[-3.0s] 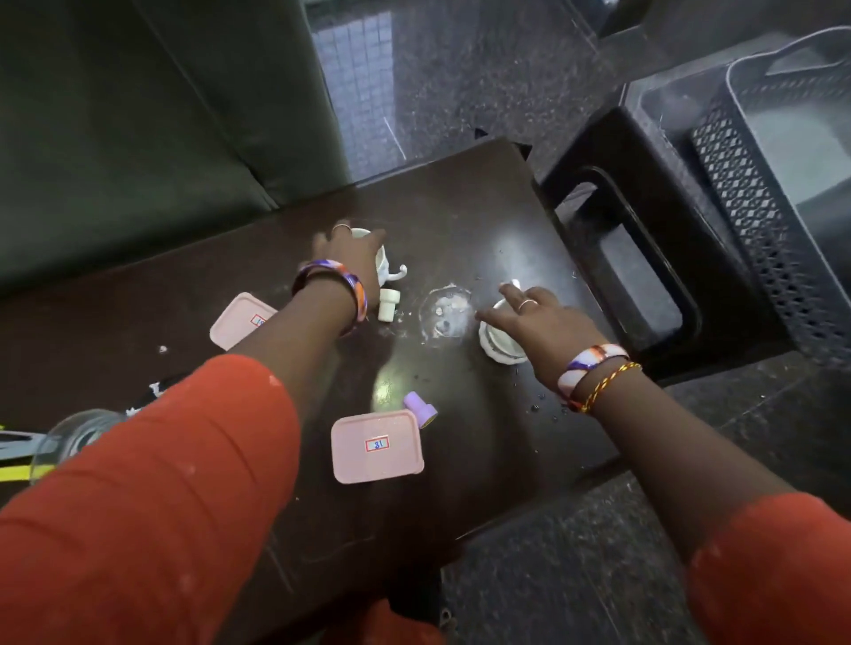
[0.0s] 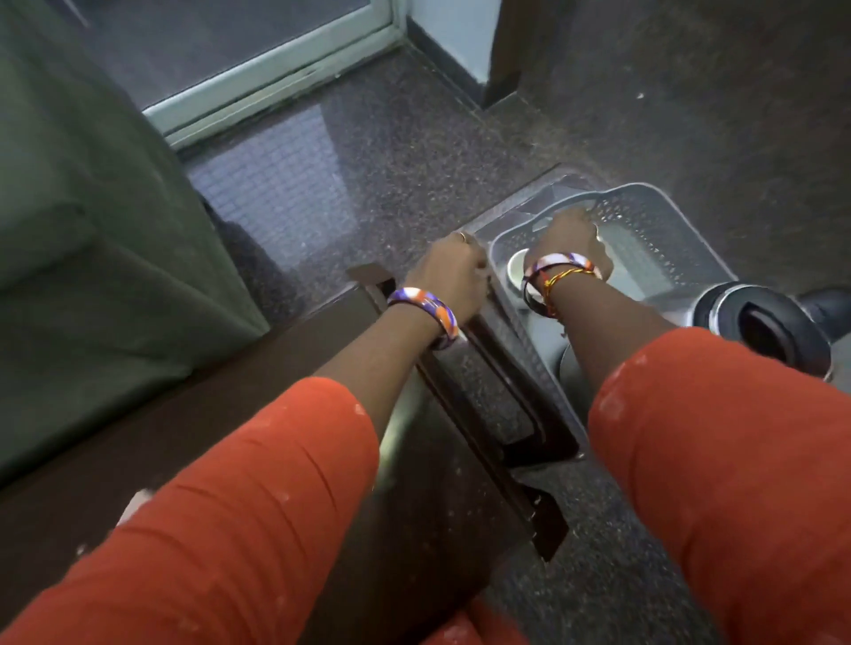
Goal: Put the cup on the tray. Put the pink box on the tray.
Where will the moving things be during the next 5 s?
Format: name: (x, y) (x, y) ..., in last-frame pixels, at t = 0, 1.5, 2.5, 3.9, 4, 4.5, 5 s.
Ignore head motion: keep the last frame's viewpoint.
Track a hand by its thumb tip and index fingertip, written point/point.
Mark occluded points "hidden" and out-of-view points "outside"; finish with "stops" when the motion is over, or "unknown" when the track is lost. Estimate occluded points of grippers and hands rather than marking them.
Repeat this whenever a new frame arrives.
pink box with label: hidden (112, 540) (155, 412) (664, 231) (657, 229) (677, 205) hidden
left hand: (477, 269)/(476, 262) (14, 560)/(30, 535) (164, 390)/(149, 408) (668, 217)/(646, 226) (662, 221)/(624, 230) (640, 207)/(624, 224) (497, 288)/(534, 304)
right hand: (543, 248)/(566, 227) (95, 565)/(132, 491) (195, 419)/(193, 428) (661, 250)/(639, 254) (655, 246)/(634, 249) (679, 236)/(676, 243) (496, 276)/(520, 310)

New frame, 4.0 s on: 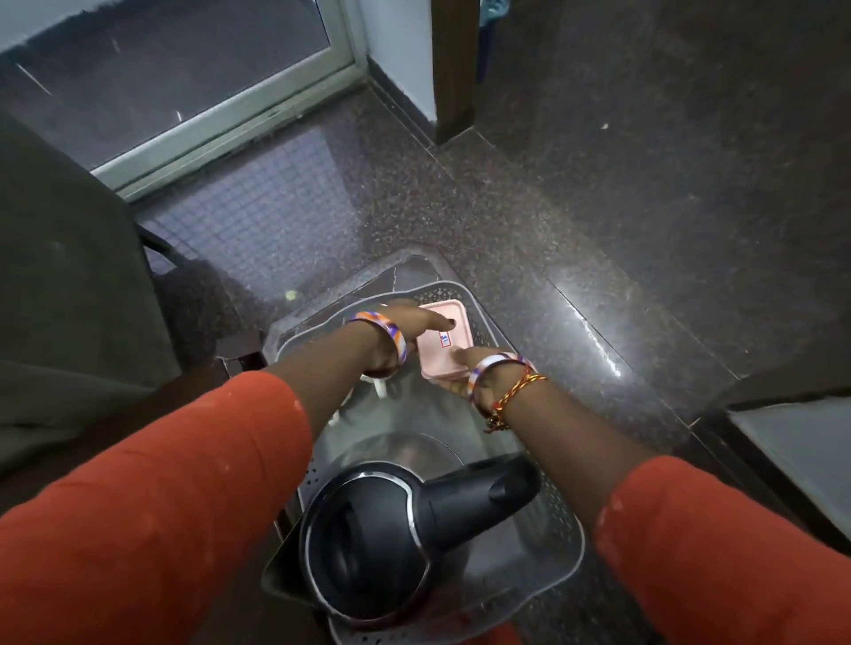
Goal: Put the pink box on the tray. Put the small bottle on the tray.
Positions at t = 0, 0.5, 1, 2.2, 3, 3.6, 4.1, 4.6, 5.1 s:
pink box with label: (444, 340) (436, 325) hidden hidden hidden (438, 318) stops
small cream bottle: hidden hidden hidden hidden outside (433, 380) hidden hidden hidden
small purple bottle: hidden hidden hidden outside outside (464, 394) (490, 404) (484, 399) hidden
left hand: (450, 331)/(434, 330) (409, 324)/(415, 331) (21, 505)/(29, 535) outside/(35, 634) outside (427, 378)/(448, 358) (474, 378)/(445, 377) (457, 369)/(447, 373) (155, 470)/(221, 426)
right hand: (446, 356)/(442, 351) (440, 359)/(434, 368) outside outside outside (462, 398)/(469, 384) (498, 424)/(513, 413) (492, 398)/(490, 390) (225, 428)/(245, 411)

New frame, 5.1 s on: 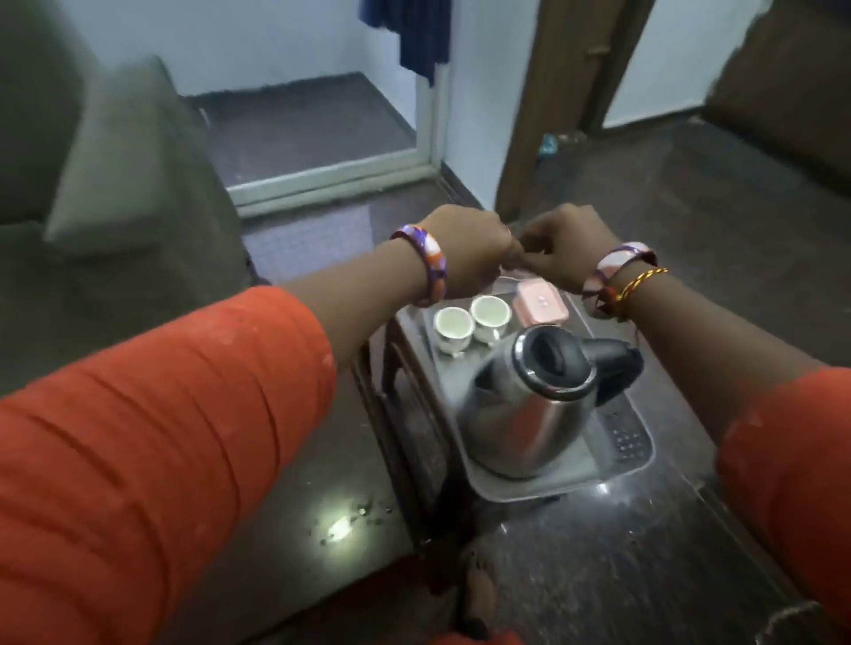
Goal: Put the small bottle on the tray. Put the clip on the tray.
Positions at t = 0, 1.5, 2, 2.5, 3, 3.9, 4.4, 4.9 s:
grey and yellow clip: outside outside outside outside (62, 527) (529, 276) (536, 332) (523, 340)
blue clip: outside outside outside outside (203, 547) (630, 278) (579, 334) (552, 365)
left hand: (492, 257)/(506, 258) outside outside outside (85, 501)/(68, 490) (499, 285)/(509, 272) (526, 329)/(531, 320) (511, 343)/(513, 340)
right hand: (512, 256)/(513, 257) outside outside outside (175, 559)/(196, 529) (621, 271)/(625, 257) (576, 336)/(580, 331) (549, 364)/(556, 363)

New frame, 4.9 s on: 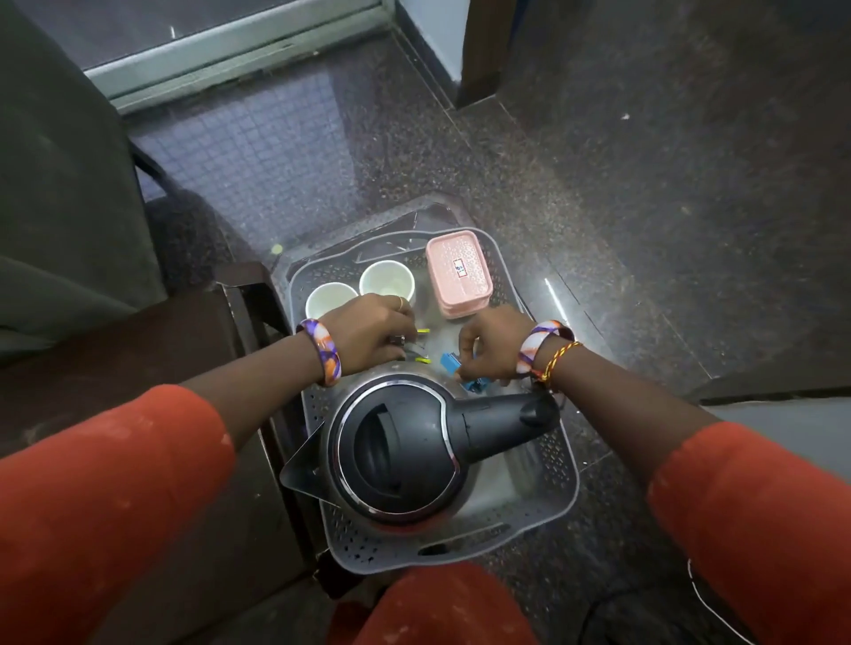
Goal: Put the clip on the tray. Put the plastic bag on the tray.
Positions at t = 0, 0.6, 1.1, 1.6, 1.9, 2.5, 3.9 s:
grey and yellow clip: (414, 346) (394, 352) (354, 382) stops
blue clip: (460, 370) (451, 368) (446, 357) stops
left hand: (400, 346)/(408, 335) (363, 358)/(376, 356) (320, 344)/(361, 339) outside outside outside outside
right hand: (454, 371)/(467, 365) (465, 364)/(459, 367) (469, 342)/(452, 353) outside outside outside outside

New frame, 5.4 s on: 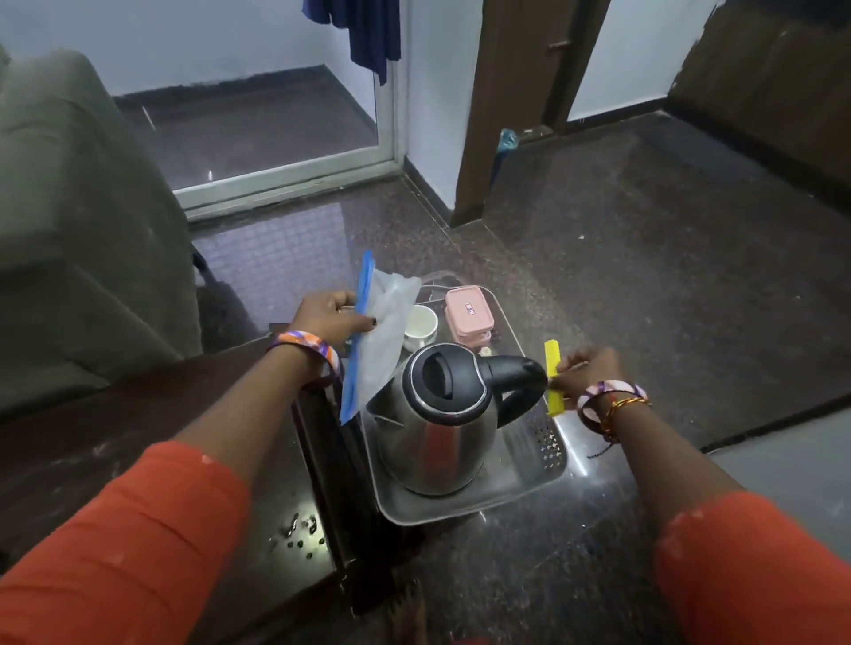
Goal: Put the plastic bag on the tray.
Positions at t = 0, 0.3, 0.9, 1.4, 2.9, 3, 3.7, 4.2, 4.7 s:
long yellow sealing clip: (553, 376) (510, 358) (499, 358) (491, 357) stops
clear plastic bag with blue zip: (378, 332) (394, 334) (397, 330) (398, 239) hidden (370, 317) (361, 364) hidden hidden
left hand: (372, 324)/(370, 305) (394, 326)/(400, 312) (394, 324)/(403, 309) (378, 236)/(382, 218) (337, 292)/(346, 283) (387, 297)/(368, 283) (358, 364)/(341, 361) (366, 371)/(350, 358) (389, 362)/(366, 363)
right hand: (549, 389)/(556, 378) (523, 375)/(522, 375) (503, 366)/(501, 362) (418, 257)/(415, 244) unknown

